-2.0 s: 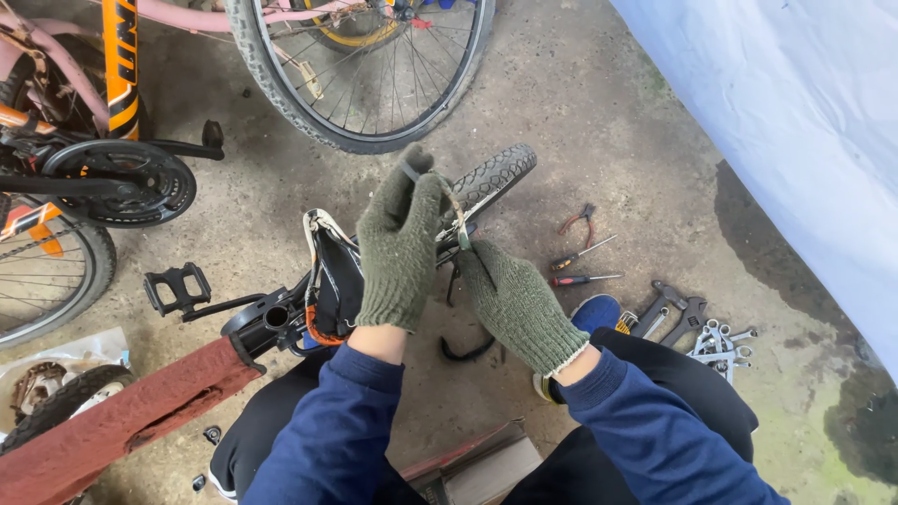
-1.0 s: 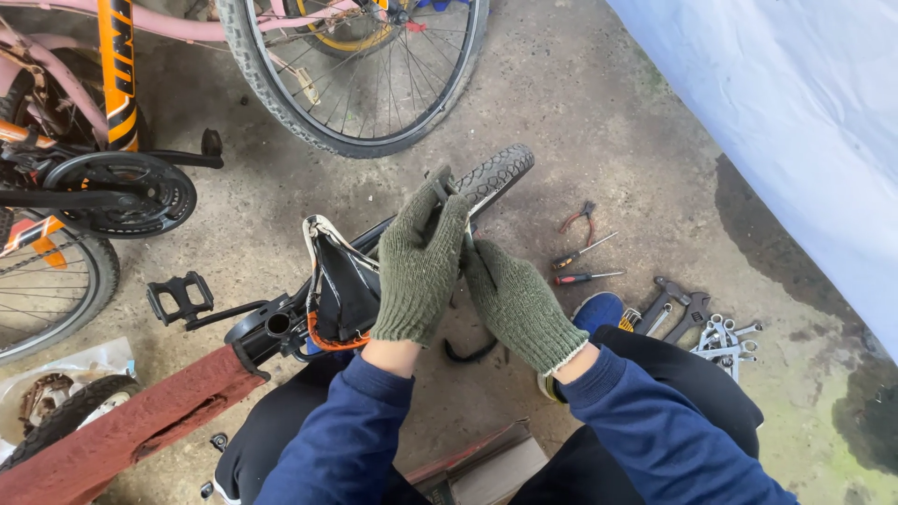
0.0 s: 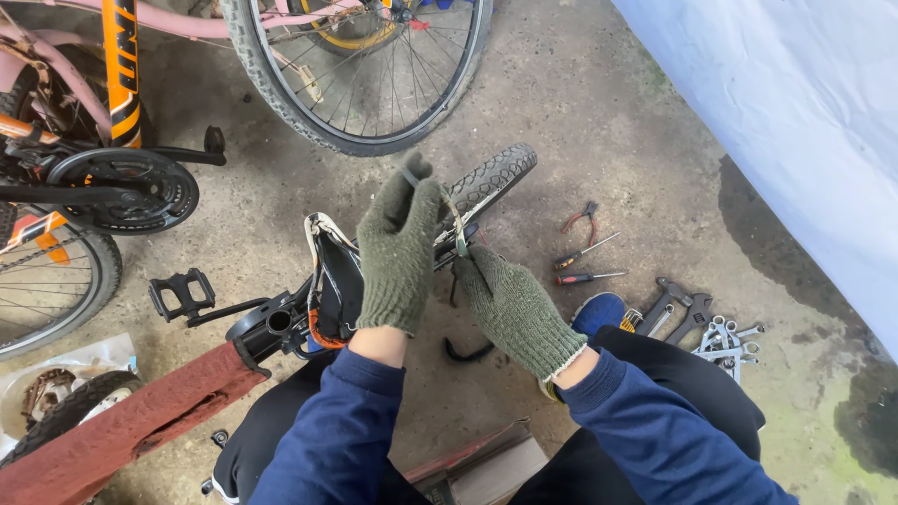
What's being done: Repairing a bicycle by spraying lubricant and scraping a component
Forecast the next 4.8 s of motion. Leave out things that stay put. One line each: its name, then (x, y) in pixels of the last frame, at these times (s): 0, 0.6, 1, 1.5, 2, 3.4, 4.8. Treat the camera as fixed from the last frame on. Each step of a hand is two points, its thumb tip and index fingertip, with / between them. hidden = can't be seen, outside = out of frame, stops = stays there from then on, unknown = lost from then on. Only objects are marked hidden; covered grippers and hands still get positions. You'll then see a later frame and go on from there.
small grey metal bicycle part: (411, 177) (410, 177) (404, 170) (423, 175) (432, 182) (424, 168) (435, 166)
left hand: (433, 183)/(415, 154) (432, 183)/(420, 159) (420, 176)/(403, 149) (444, 184)/(432, 162) (454, 188)/(455, 176) (427, 177)/(428, 161) (436, 189)/(432, 161)

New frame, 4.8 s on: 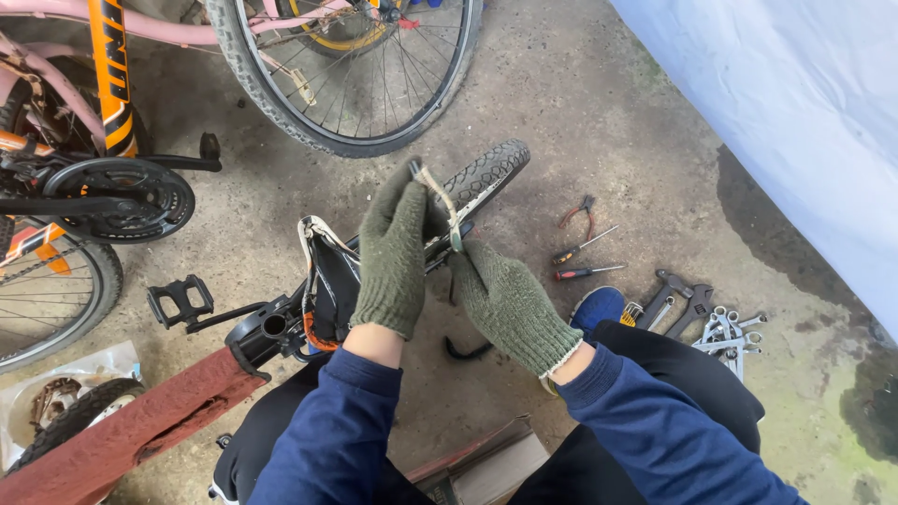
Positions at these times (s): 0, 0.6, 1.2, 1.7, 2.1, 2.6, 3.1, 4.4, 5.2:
green and white toothbrush: (453, 224) (456, 221) (456, 221) (462, 218) (462, 218) (457, 221) (468, 211) (457, 220) (449, 225)
small grey metal bicycle part: (415, 167) (419, 167) (416, 164) (428, 164) (419, 179) (409, 195) (417, 185) (407, 168) (407, 166)
left hand: (417, 190)/(412, 163) (423, 184)/(418, 163) (421, 182)/(416, 159) (433, 186)/(425, 156) (440, 199)/(420, 156) (431, 194)/(396, 166) (431, 197)/(414, 157) (404, 184)/(415, 164) (410, 173)/(423, 164)
right hand: (456, 266)/(458, 251) (459, 261)/(458, 246) (459, 262)/(459, 250) (462, 254)/(465, 248) (460, 257)/(462, 246) (457, 258)/(458, 248) (460, 249)/(461, 233) (462, 274)/(452, 252) (453, 266)/(455, 244)

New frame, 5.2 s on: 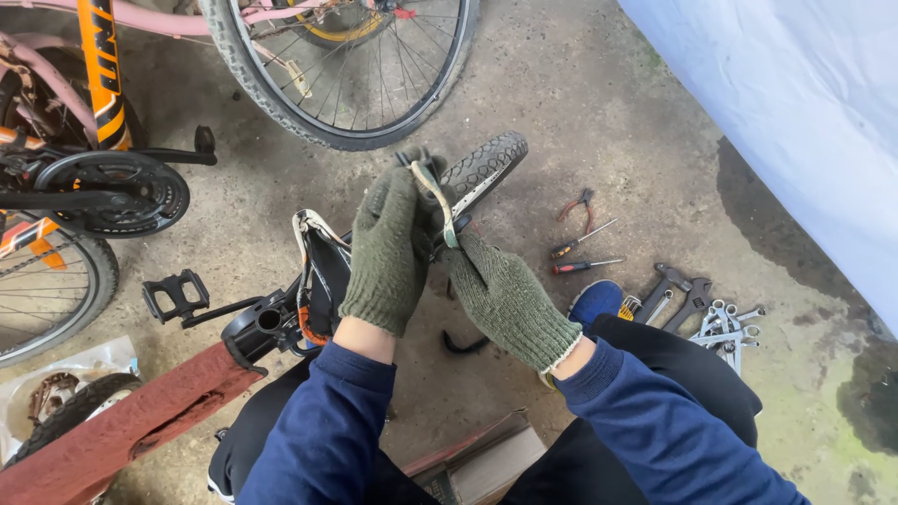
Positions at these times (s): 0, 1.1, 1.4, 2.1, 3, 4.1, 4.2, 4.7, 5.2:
small grey metal bicycle part: (404, 160) (391, 160) (388, 160) (388, 160) (414, 163) (406, 171) (412, 172) (411, 174) (435, 198)
left hand: (407, 168)/(420, 158) (416, 186)/(428, 179) (381, 175)/(394, 165) (382, 174)/(394, 163) (412, 181)/(417, 182) (397, 175)/(359, 140) (400, 177)/(362, 143) (401, 178)/(381, 153) (428, 188)/(411, 164)
right hand: (451, 261)/(454, 239) (457, 258)/(457, 239) (453, 282)/(438, 256) (452, 281)/(437, 250) (453, 256)/(455, 232) (447, 263)/(449, 241) (445, 254)/(446, 229) (454, 257)/(454, 232) (460, 254)/(457, 234)

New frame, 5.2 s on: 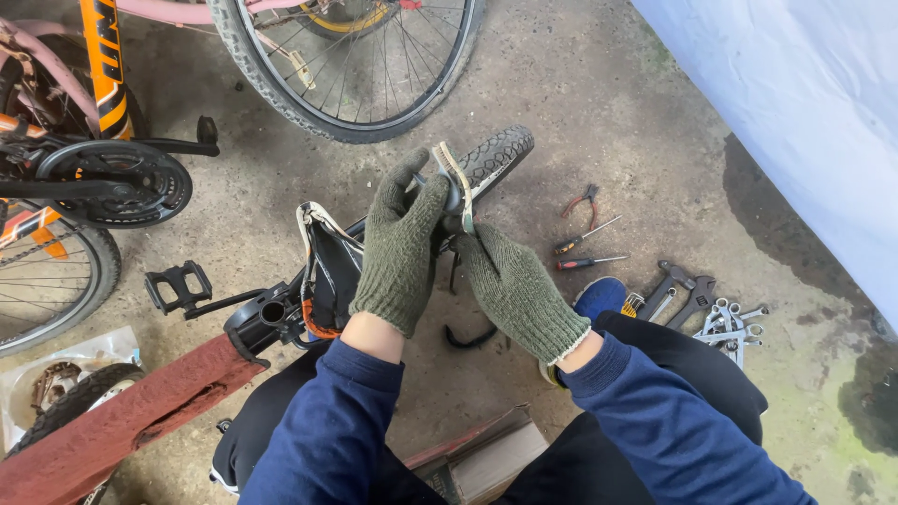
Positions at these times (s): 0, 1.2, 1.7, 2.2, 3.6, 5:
small grey metal bicycle part: (443, 191) (438, 185) (427, 178) (403, 176) (425, 170) (432, 170)
left hand: (437, 181)/(419, 156) (434, 177)/(413, 148) (444, 182)/(416, 148) (430, 169)/(402, 149) (435, 183)/(417, 135) (432, 189)/(399, 121)
right hand: (468, 248)/(464, 228) (468, 242)/(466, 226) (469, 239)/(467, 227) (469, 247)/(470, 235) (482, 240)/(487, 229) (482, 277)/(457, 251)

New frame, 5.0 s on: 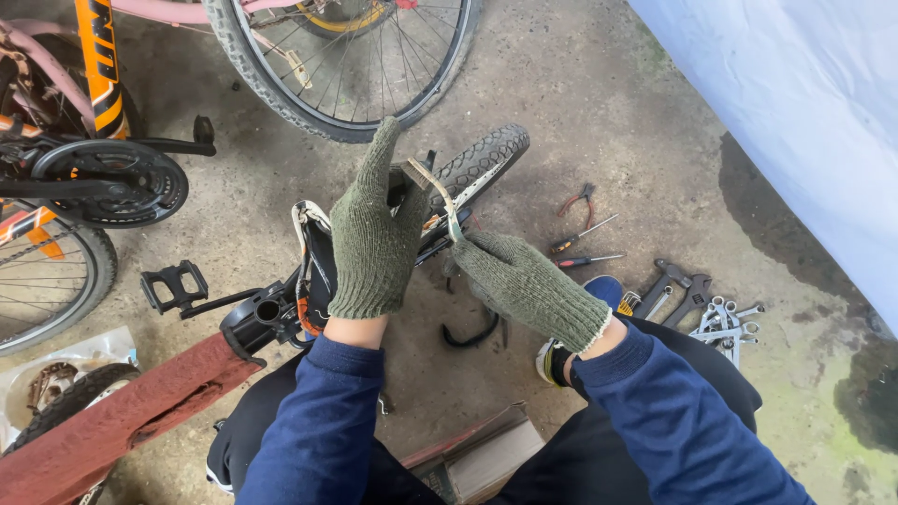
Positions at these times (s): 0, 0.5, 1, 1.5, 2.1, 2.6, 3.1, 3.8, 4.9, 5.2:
green and white toothbrush: (450, 210) (453, 208) (463, 199) (476, 195) (461, 197) (458, 197) (454, 198) (442, 211) (456, 204) (452, 204)
small grey metal bicycle part: (425, 168) (425, 167) (437, 160) (422, 165) (407, 165) (420, 166) (427, 168) (386, 156) (401, 164) (401, 157)
left hand: (425, 187)/(391, 119) (429, 184)/(390, 128) (440, 178)/(392, 125) (427, 174)/(412, 129) (413, 165)/(394, 144) (408, 170)/(388, 133) (414, 179)/(423, 160) (379, 161)/(387, 148) (400, 161)/(403, 150) (387, 169)/(387, 142)
right hand: (477, 275)/(452, 249) (489, 266)/(464, 247) (504, 260)/(473, 239) (488, 237)/(493, 220) (477, 251)/(478, 220) (463, 237)/(464, 220) (466, 249)/(469, 223) (464, 265)/(448, 237) (464, 251)/(465, 226) (462, 251)/(461, 232)

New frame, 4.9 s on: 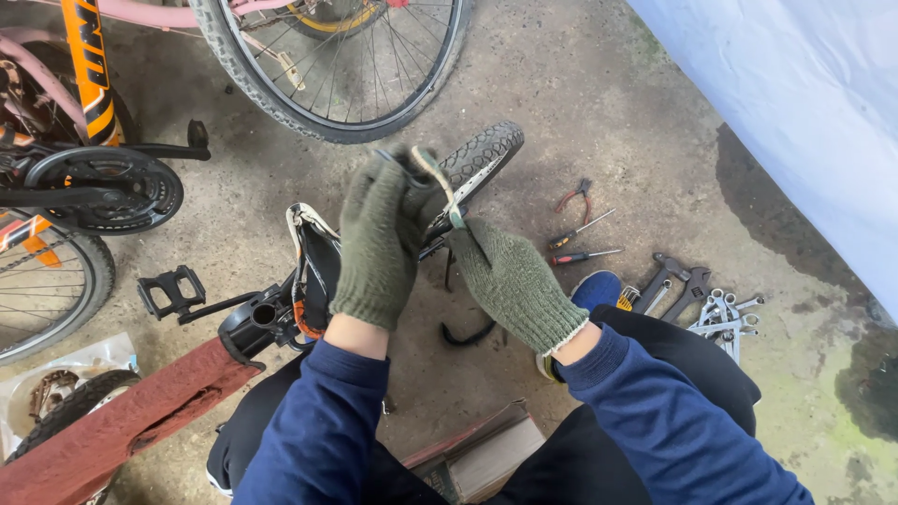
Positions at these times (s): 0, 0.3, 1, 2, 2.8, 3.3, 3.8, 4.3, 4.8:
small grey metal bicycle part: (393, 163) (394, 156) (407, 156) (416, 158) (412, 156) (408, 155) (404, 149) (408, 151) (423, 156)
left hand: (392, 160)/(395, 149) (380, 169)/(379, 141) (411, 176)/(410, 150) (410, 176)/(388, 139) (404, 176)/(383, 134) (401, 172)/(388, 134) (401, 167)/(407, 144) (403, 176)/(410, 153) (418, 178)/(425, 154)

